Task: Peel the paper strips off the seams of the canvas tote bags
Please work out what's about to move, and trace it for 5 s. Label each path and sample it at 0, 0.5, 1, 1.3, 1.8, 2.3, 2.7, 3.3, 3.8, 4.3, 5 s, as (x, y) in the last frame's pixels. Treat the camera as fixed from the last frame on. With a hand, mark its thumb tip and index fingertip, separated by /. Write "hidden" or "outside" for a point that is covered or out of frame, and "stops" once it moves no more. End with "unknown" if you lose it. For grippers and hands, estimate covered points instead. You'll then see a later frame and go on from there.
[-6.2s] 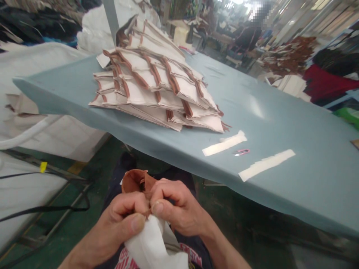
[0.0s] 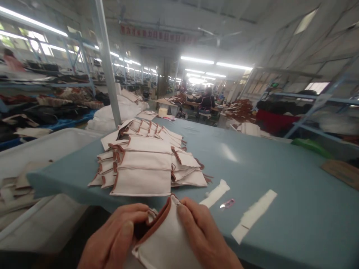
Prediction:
cream canvas tote bag with brown trim: (165, 241) (162, 245) outside outside outside outside outside outside outside outside outside
left hand: (126, 225)/(141, 213) (131, 247)/(137, 226) (151, 256)/outside (157, 259)/outside outside (149, 261)/outside (148, 263)/outside outside (146, 268)/outside (149, 266)/outside outside
right hand: (175, 204)/(175, 223) (167, 197)/(172, 220) (153, 215)/(160, 237) (155, 230)/(157, 237) outside/(161, 266) (148, 262)/(156, 265) (141, 267)/(153, 266) (148, 263)/outside outside outside (151, 267)/(156, 268)

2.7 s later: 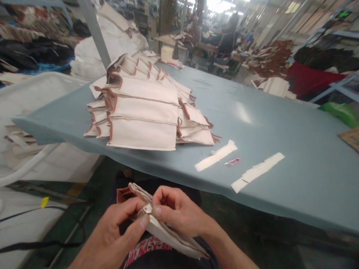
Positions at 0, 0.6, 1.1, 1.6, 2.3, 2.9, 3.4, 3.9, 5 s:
cream canvas tote bag with brown trim: (160, 226) (152, 218) (153, 220) (153, 217) (152, 216) (148, 240) (151, 218) (159, 219) (159, 208)
left hand: (149, 212)/(149, 229) (148, 214)/(147, 233) (148, 214)/(150, 234) (152, 212)/(152, 228) (149, 214)/(154, 224) (151, 228)/(141, 249) (152, 207)/(150, 224) (153, 201)/(159, 210) unknown
right hand: (139, 221)/(156, 212) (150, 211)/(150, 215) (155, 215)/(155, 218) (155, 217)/(160, 218) (153, 213)/(159, 214) (145, 214)/(150, 227) (151, 214)/(156, 218) (175, 216)/(162, 217) (179, 224)/(169, 204)

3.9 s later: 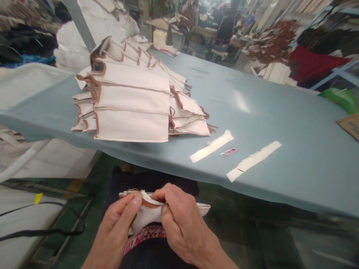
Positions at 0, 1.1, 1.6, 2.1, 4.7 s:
cream canvas tote bag with brown trim: (153, 211) (152, 200) (158, 193) (162, 188) (176, 186)
right hand: (165, 208)/(151, 209) (171, 214)/(161, 196) (191, 162)/(195, 159) (202, 154)/(199, 158) (201, 151)/(202, 151)

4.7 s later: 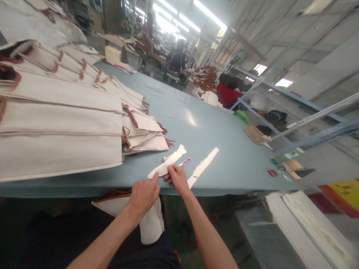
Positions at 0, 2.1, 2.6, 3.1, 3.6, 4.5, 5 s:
cream canvas tote bag with brown trim: (137, 214) (137, 214) (137, 214) (137, 214) (137, 214) (137, 214) outside
white paper strip: (168, 163) (211, 126) (180, 132) (63, 246) (93, 242) outside outside
right hand: (162, 168)/(164, 167) (219, 118)/(219, 120) (179, 120)/(179, 133) (107, 179)/(116, 186) (141, 213)/(138, 221) (39, 268)/outside (51, 267)/(79, 262)

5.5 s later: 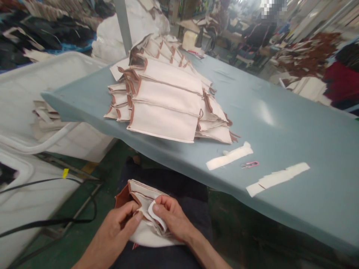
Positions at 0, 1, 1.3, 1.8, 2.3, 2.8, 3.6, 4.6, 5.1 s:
cream canvas tote bag with brown trim: (149, 218) (161, 203) (160, 202) (161, 199) (161, 197) (159, 194) (153, 209) (159, 213) (159, 213)
white paper strip: (156, 214) (177, 208) (176, 206) (177, 198) (178, 197) (177, 199) (171, 220) (171, 246) (164, 240)
left hand: (148, 212)/(138, 230) (172, 192)/(172, 216) (172, 190)/(174, 209) (176, 187)/(174, 210) (178, 185)/(175, 206) (173, 194)/(176, 206) (161, 198)/(160, 214) (156, 206)/(159, 229) (150, 201)/(160, 213)
right hand: (152, 204)/(155, 213) (175, 198)/(175, 205) (175, 195)/(175, 201) (177, 191)/(176, 196) (178, 187)/(179, 193) (175, 189)/(177, 196) (160, 198)/(169, 202) (148, 225)/(177, 211) (154, 209)/(177, 211)

